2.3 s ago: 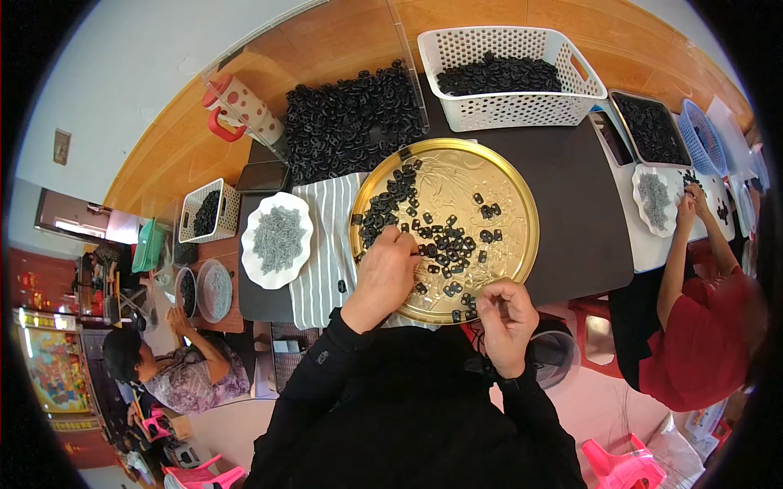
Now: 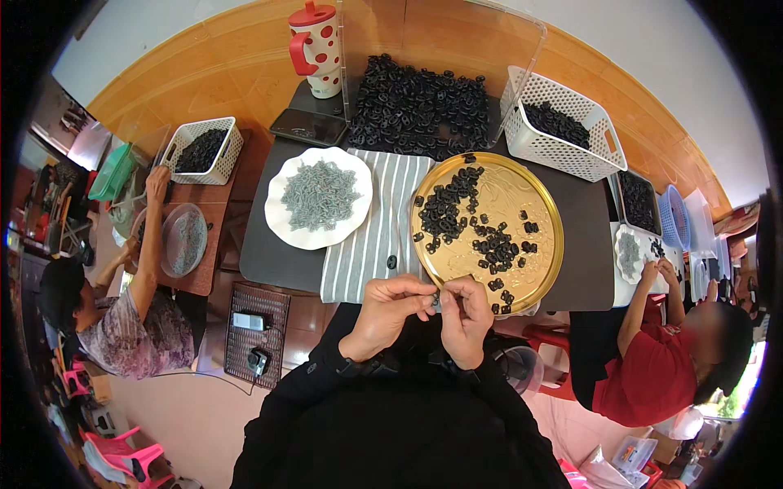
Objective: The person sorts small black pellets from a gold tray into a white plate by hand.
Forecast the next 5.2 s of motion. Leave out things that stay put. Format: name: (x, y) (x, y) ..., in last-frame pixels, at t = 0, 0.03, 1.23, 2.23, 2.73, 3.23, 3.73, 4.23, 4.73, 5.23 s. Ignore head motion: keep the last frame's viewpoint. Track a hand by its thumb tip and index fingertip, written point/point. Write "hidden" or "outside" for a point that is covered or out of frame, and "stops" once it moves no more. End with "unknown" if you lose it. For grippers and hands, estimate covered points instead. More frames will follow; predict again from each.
black oval plastic shell: (391, 262) (391, 262) (391, 262) hidden hidden (407, 279) (409, 284) (405, 290) (406, 293) (406, 304)
small black plastic insert: (436, 301) (436, 300) (422, 302) (367, 284) (368, 287) (393, 287) (399, 290) hidden hidden hidden
left hand: (428, 299)/(435, 288) (428, 299)/(435, 288) (417, 303)/(421, 293) (362, 284)/(364, 273) (364, 286)/(369, 269) (386, 291)/(398, 274) (390, 292)/(401, 276) (394, 296)/(402, 280) (396, 301)/(405, 282) (395, 309)/(402, 296)
right hand: (444, 294)/(448, 286) (444, 294)/(447, 286) (431, 295)/(431, 290) (391, 274)/(394, 265) (396, 265)/(401, 262) (417, 279)/(409, 267) (416, 285)/(410, 272) (415, 291)/(409, 280) (415, 295)/(410, 285) (414, 305)/(410, 297)

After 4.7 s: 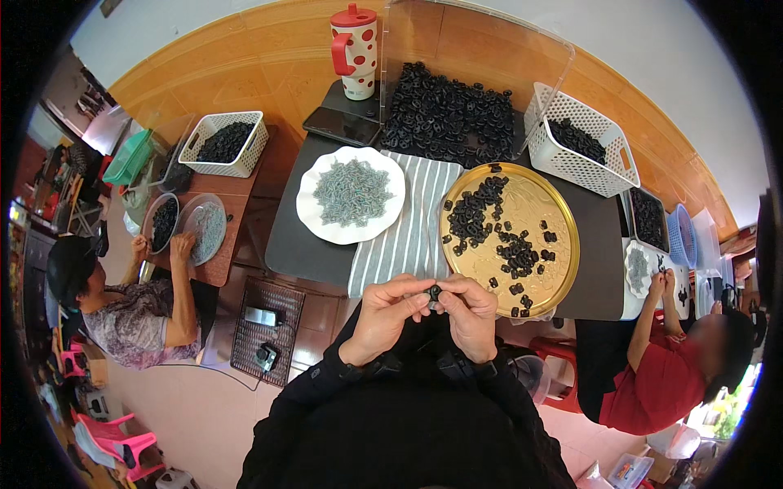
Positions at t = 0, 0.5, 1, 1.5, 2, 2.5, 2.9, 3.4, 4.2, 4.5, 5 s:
black oval plastic shell: (434, 292) (434, 302) (434, 312) hidden hidden hidden hidden hidden hidden hidden hidden
small black plastic insert: hidden hidden hidden hidden hidden hidden hidden (488, 276) (460, 280) (462, 286) (477, 290)
left hand: (425, 299)/(435, 281) (423, 307)/(431, 295) (425, 315)/(429, 309) (429, 303)/(439, 290) (427, 295)/(437, 287) (438, 300)/(446, 293) (458, 294)/(468, 290) (478, 278)/(487, 272) (454, 280)/(458, 276) (454, 282)/(460, 281) (470, 287)/(475, 285)
right hand: (443, 295)/(439, 285) (441, 304)/(439, 296) (443, 312)/(439, 305) (533, 246)/(529, 250) (543, 238)/(542, 229) (530, 237)/(525, 229) (520, 255)/(525, 251) (496, 283)/(503, 278) (495, 299)/(497, 292) (485, 302)/(485, 294) (506, 290)/(504, 288)

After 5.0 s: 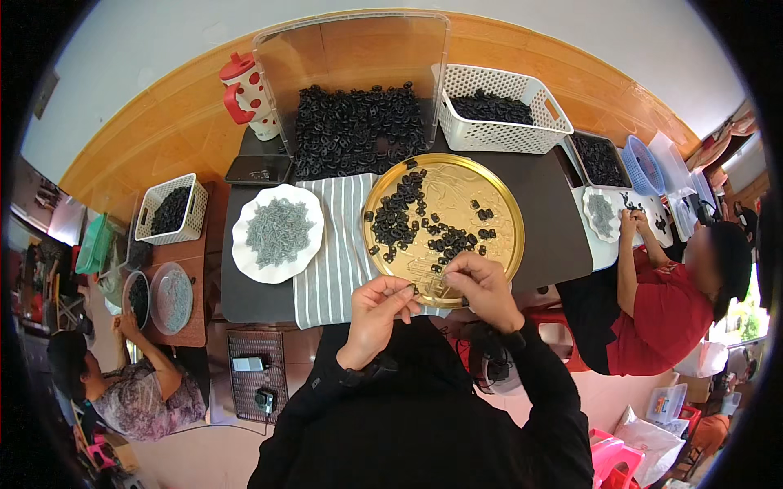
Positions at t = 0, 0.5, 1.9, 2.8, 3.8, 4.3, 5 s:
small black plastic insert: (416, 291) (426, 287) (419, 296) (396, 289) (396, 292) (367, 293) (360, 296)
black oval plastic shell: hidden hidden hidden hidden (431, 277) (397, 295) hidden
left hand: (407, 291)/(413, 286) (415, 285)/(422, 281) (411, 293)/(416, 290) (390, 293)/(398, 281) (392, 295)/(400, 280) (362, 297)/(368, 281) (354, 297)/(359, 282)
right hand: (448, 282)/(446, 281) (439, 281)/(437, 280) (423, 292)/(426, 294) (462, 254)/(457, 247) (437, 280)/(425, 267) (400, 293)/(395, 289) (386, 294)/(380, 288)

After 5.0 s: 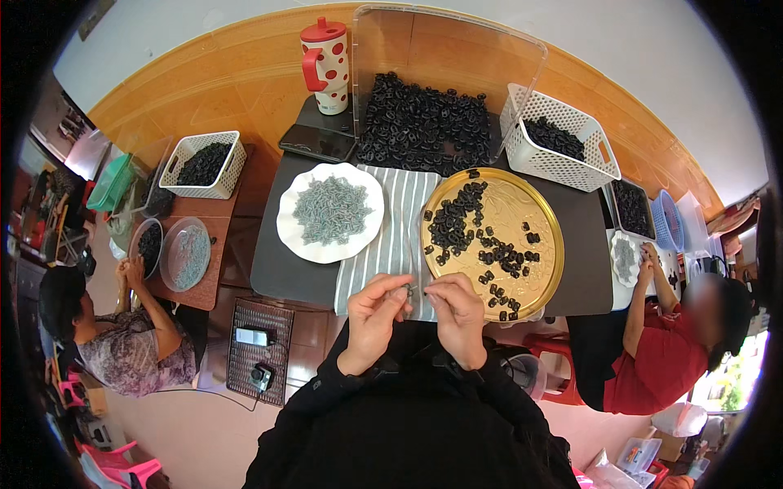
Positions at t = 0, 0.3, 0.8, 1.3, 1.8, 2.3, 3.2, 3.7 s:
small black plastic insert: (410, 292) (399, 284) (378, 281) (390, 281) (415, 290) (438, 303) (443, 307) (437, 303)
left hand: (404, 293)/(412, 278) (392, 285)/(399, 270) (371, 280)/(377, 267) (383, 282)/(390, 267) (409, 290)/(418, 279) (431, 304)/(441, 292) (435, 306)/(445, 294) (430, 305)/(439, 290)
right hand: (433, 295)/(429, 288) (423, 306)/(415, 297) (443, 337)/(435, 325) (434, 339)/(432, 329) (533, 279)/(533, 277) (525, 266)/(526, 258) (464, 301)/(463, 289) (455, 299)/(452, 286)

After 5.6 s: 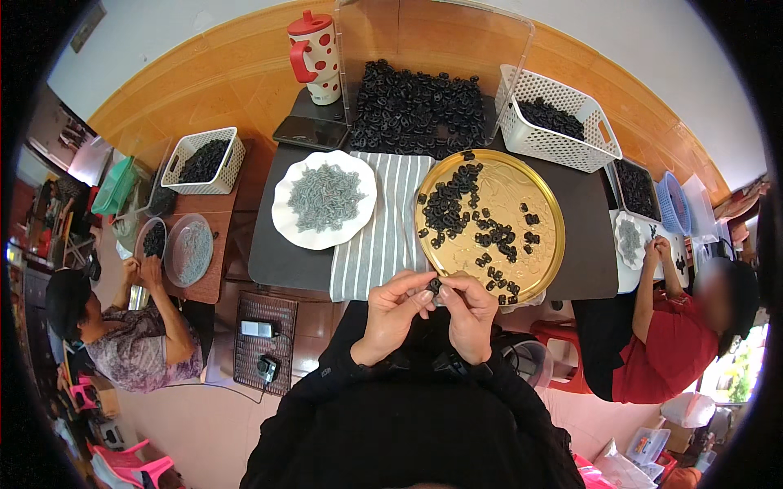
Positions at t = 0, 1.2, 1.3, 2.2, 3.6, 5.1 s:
left hand: (429, 295)/(435, 274) (427, 299)/(434, 279) (429, 302)/(436, 281) (424, 293)/(429, 273) (456, 291)/(460, 267) (403, 270)/(406, 254)
right hand: (443, 291)/(441, 279) (438, 300)/(443, 282) (441, 300)/(444, 284) (592, 140)/(588, 133) (469, 276)/(465, 263) (496, 273)/(493, 268)

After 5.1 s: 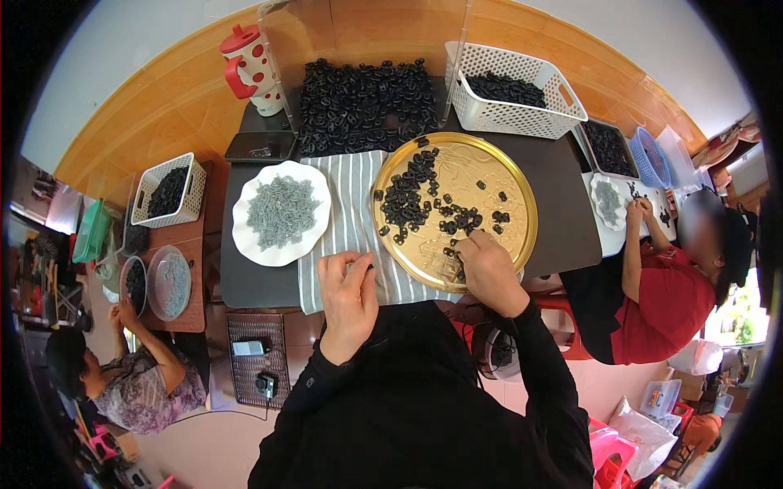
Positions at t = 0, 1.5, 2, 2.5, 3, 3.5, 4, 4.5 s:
small black plastic insert: hidden (393, 298) (380, 292) (389, 298) (390, 298) (387, 300) (385, 299) (347, 295)
left hand: (369, 273)/(369, 257) (387, 302)/(390, 294) (375, 296)/(379, 284) (381, 301)/(384, 287) (384, 302)/(386, 288) (383, 306)/(386, 293) (381, 302)/(382, 289) (345, 297)/(343, 283)
right hand: (468, 259)/(465, 255) (412, 294)/(409, 289) (417, 307)/(405, 289) (402, 291)/(396, 288) (397, 291)/(393, 291) (395, 297)/(398, 296) (392, 293)/(391, 290) (387, 271)/(381, 258)

